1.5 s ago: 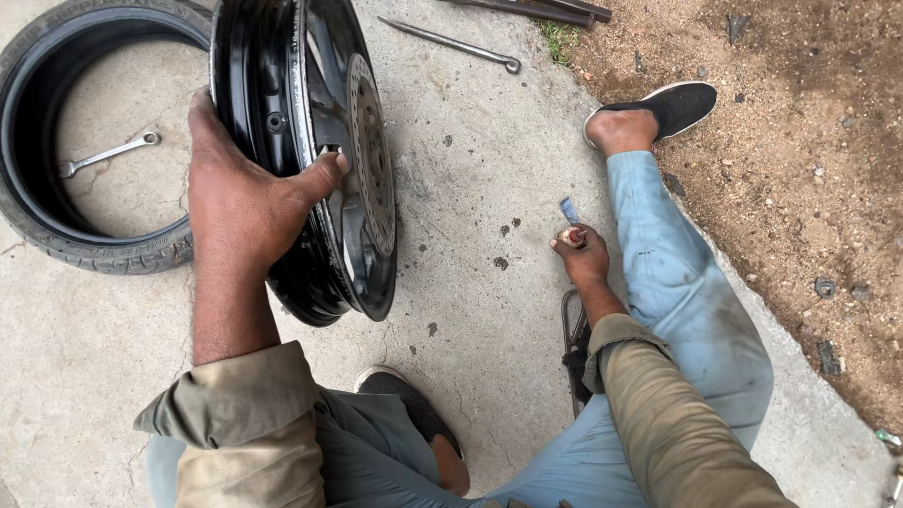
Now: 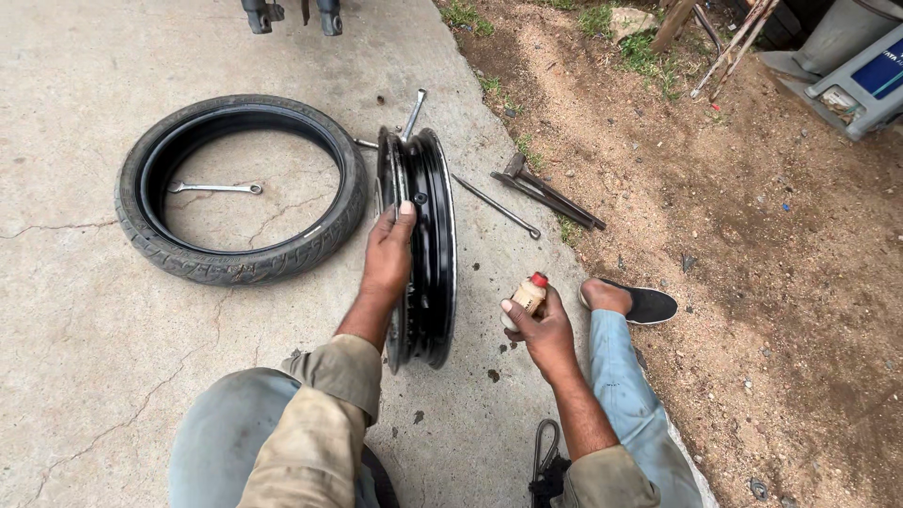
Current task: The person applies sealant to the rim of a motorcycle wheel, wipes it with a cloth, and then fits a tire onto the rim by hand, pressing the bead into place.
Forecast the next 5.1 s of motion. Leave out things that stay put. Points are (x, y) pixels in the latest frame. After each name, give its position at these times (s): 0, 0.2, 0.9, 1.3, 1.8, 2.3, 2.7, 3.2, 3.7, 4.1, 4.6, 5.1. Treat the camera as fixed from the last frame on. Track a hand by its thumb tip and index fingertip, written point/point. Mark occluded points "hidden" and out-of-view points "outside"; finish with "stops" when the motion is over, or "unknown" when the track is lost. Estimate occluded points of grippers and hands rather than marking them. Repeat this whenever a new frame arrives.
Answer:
black motorcycle wheel rim: (419, 247) (416, 251) (422, 243) (425, 246) (445, 236) (457, 298) (450, 305) (440, 291) (437, 273) (457, 273) (457, 253) (450, 241)
small sealant bottle with red nozzle: (525, 299) (538, 266) (516, 154) (520, 161) (590, 209) (643, 345) (596, 338) (577, 294) (553, 335) (547, 350) (548, 352) (527, 344)
left hand: (408, 205)/(419, 204) (395, 197)/(404, 204) (444, 200)/(454, 204) (450, 197)/(460, 204) (472, 175)/(477, 193) (563, 299)/(533, 314) (526, 309)/(496, 310) (497, 274)/(493, 282) (500, 241)/(498, 257) (466, 180)/(469, 208) (434, 156)/(439, 167) (409, 156)/(426, 165)
right hand: (507, 304)/(524, 286) (518, 277)/(552, 260) (504, 167)/(537, 142) (502, 171)/(540, 149) (596, 218)/(601, 213) (649, 356)/(655, 352) (593, 342)/(608, 339) (566, 296)/(590, 292) (541, 341)/(561, 318) (528, 359)/(555, 339) (531, 365)/(558, 340) (505, 354)/(531, 331)

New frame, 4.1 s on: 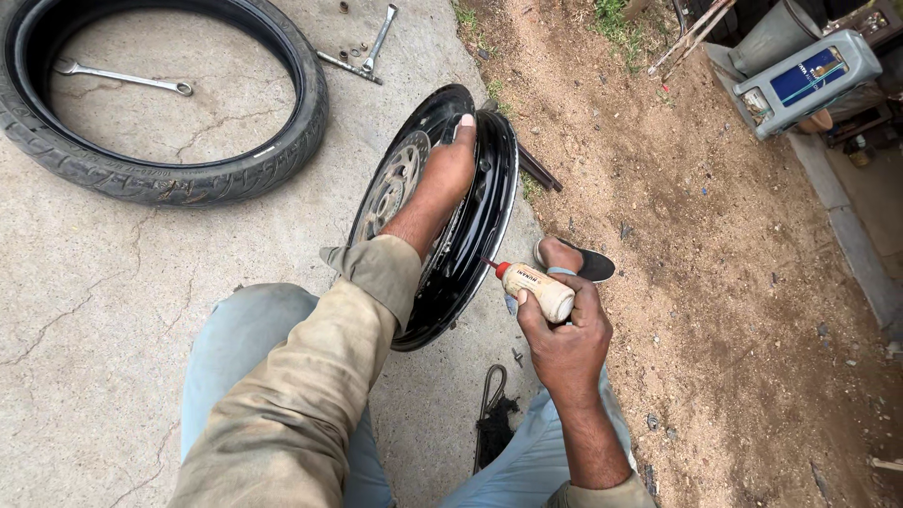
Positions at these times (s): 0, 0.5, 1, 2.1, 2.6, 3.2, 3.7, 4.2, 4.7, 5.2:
black motorcycle wheel rim: (437, 214) (439, 195) (433, 181) (418, 185) (428, 196) (425, 182) (427, 168) (429, 143) (433, 173) (437, 194)
small sealant bottle with red nozzle: (538, 291) (540, 292) (520, 282) (512, 260) (533, 231) (531, 230) (515, 234) (506, 232) (515, 232) (531, 237)
left hand: (468, 115)/(456, 150) (438, 82)/(432, 101) (409, 77)/(419, 95) (372, 238)/(383, 259) (415, 231)/(408, 256) (420, 191)/(418, 207) (420, 151)/(422, 170) (412, 200)/(412, 216) (416, 161)/(423, 183) (440, 148)/(459, 164)
right hand: (524, 296)/(551, 279) (529, 300)/(558, 279) (504, 288)/(534, 267) (497, 274)/(526, 250) (518, 240)/(546, 221) (517, 236)/(547, 216) (502, 242)/(530, 221) (494, 241)/(520, 221) (503, 238)/(532, 218) (518, 242)/(549, 221)

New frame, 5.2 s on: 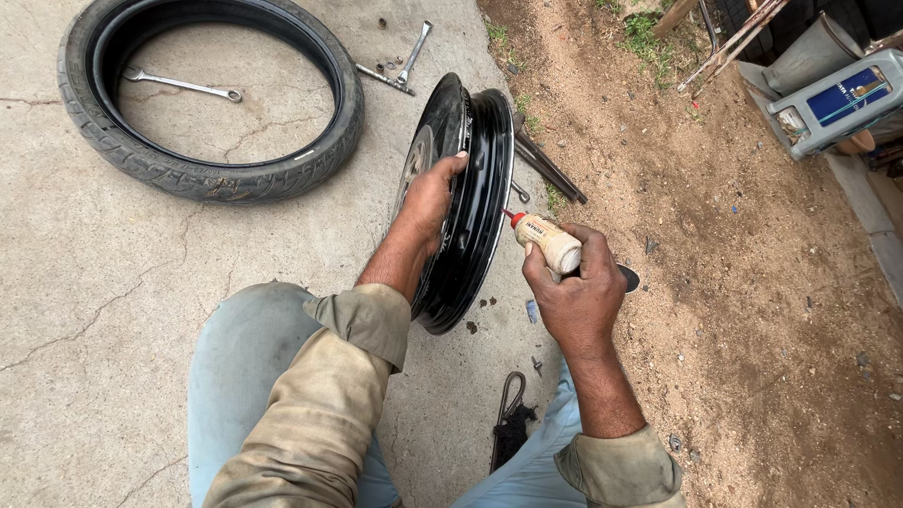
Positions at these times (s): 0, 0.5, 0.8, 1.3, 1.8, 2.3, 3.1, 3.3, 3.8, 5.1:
black motorcycle wheel rim: (457, 200) (458, 180) (455, 174) (456, 173) (454, 186) (461, 200) (457, 167) (455, 159) (456, 158) (462, 204)
small sealant bottle with red nozzle: (546, 243) (534, 257) (531, 259) (526, 262) (537, 258) (546, 272) (514, 279) (511, 278) (511, 270) (518, 345)
left hand: (462, 156)/(479, 172) (414, 186)/(401, 201) (417, 224)/(403, 240) (427, 228)/(436, 243) (440, 200)/(418, 229) (453, 174)/(439, 195) (422, 205)/(398, 227) (429, 206)/(406, 230) (433, 194)/(411, 227) (445, 174)/(429, 202)
right hand: (534, 248)/(564, 228) (519, 268)/(550, 248) (516, 268)/(545, 248) (514, 268)/(540, 249) (524, 269)/(553, 247) (532, 279)/(561, 256) (500, 286)/(526, 268) (499, 286)/(523, 268) (499, 280)/(525, 261) (507, 357)/(523, 348)

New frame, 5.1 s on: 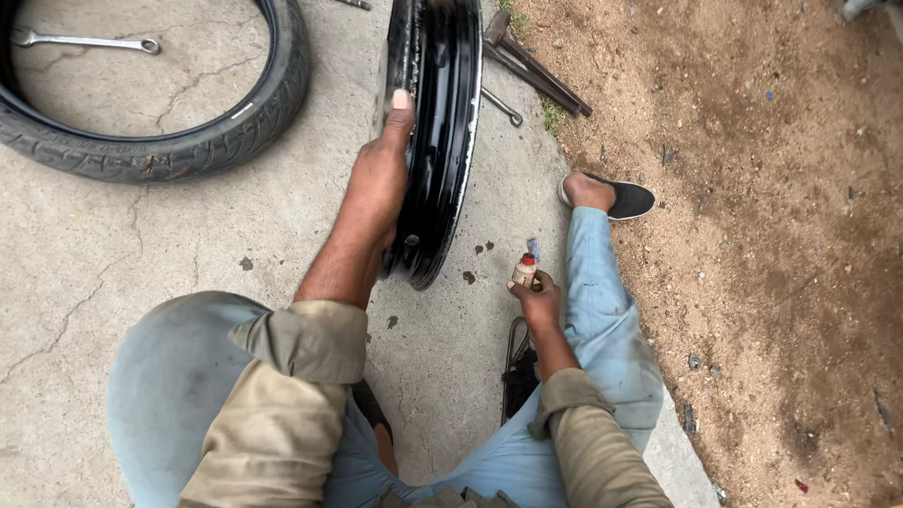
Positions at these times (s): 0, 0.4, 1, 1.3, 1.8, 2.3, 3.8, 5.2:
black motorcycle wheel rim: (430, 134) (410, 128) (435, 116) (425, 121) (423, 122) (422, 110) (440, 140) (430, 86)
left hand: (397, 102)/(392, 134) (374, 81)/(375, 122) (411, 82)/(435, 103) (422, 95)/(439, 112) (419, 115)/(434, 149) (415, 68)/(436, 118) (414, 47)/(457, 71) (450, 172)/(447, 180)
right hand: (513, 287)/(530, 274) (524, 297)/(543, 288) (470, 293)/(453, 248) (488, 251)/(460, 195) outside (503, 210)/(481, 143) (502, 215)/(480, 141) (512, 234)/(504, 170)

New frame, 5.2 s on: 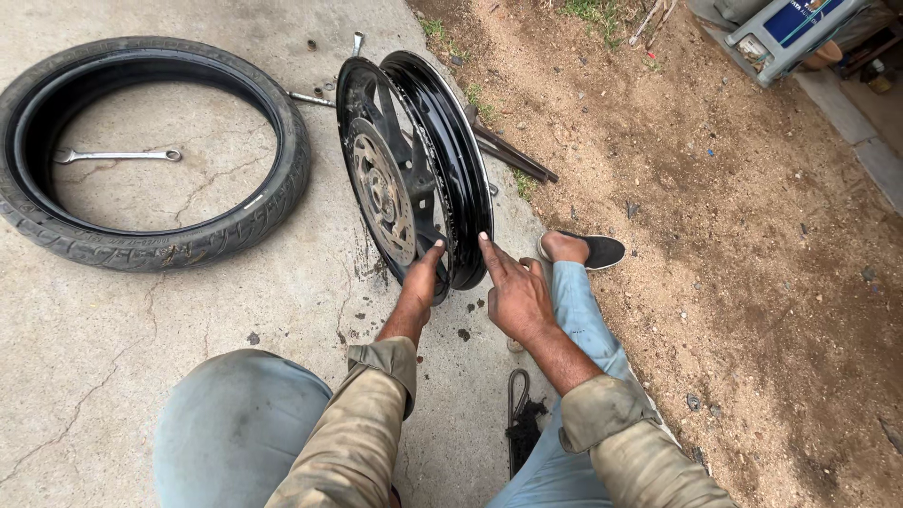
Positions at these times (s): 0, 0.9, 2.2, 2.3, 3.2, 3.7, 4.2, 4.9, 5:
black motorcycle wheel rim: (415, 175) (430, 180) (432, 172) (436, 170) (432, 160) (430, 163) (429, 161) (449, 189) (443, 192)
left hand: (440, 244)/(438, 252) (432, 223)/(435, 234) (415, 161)/(419, 173) (412, 160)/(426, 174) (412, 157)/(423, 164) (388, 220)/(411, 232) (413, 219)/(428, 226) (418, 143)/(437, 150) (407, 159)/(430, 172)
right hand: (502, 289)/(487, 233) (512, 196)/(479, 152) (482, 310)/(454, 264) (491, 274)/(466, 226) (493, 267)/(468, 225) (497, 215)/(472, 166) (477, 294)/(455, 248) (477, 336)/(456, 292) (470, 343)/(449, 300)

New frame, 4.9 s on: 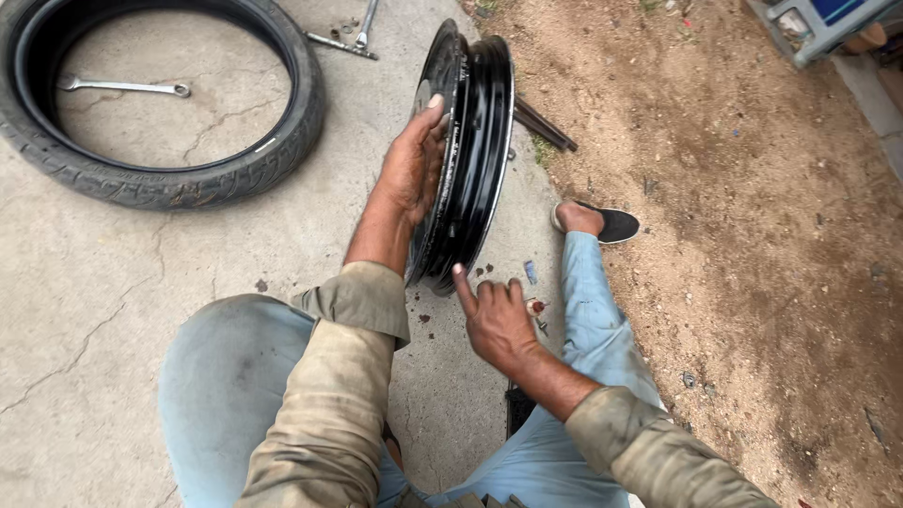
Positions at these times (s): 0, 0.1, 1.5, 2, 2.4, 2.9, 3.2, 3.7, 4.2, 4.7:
black motorcycle wheel rim: (460, 155) (453, 159) (460, 179) (448, 166) (453, 154) (451, 137) (447, 135) (448, 126) (448, 134) (425, 155)
left hand: (431, 103)/(449, 114) (418, 120)/(440, 138) (426, 116)/(447, 123) (408, 139)/(427, 160) (412, 150)/(427, 175) (414, 160)/(411, 180) (410, 156)/(409, 177) (411, 158)/(418, 171) (429, 166)/(437, 176) (431, 115)/(450, 140)
right hand: (478, 309)/(460, 263) (470, 315)/(452, 271) (494, 293)/(477, 237) (481, 297)/(467, 239) (470, 284)/(463, 251) (466, 316)/(449, 271) (470, 330)/(458, 281) (439, 305)/(441, 249) (431, 292)/(452, 236) (448, 260)/(471, 203)

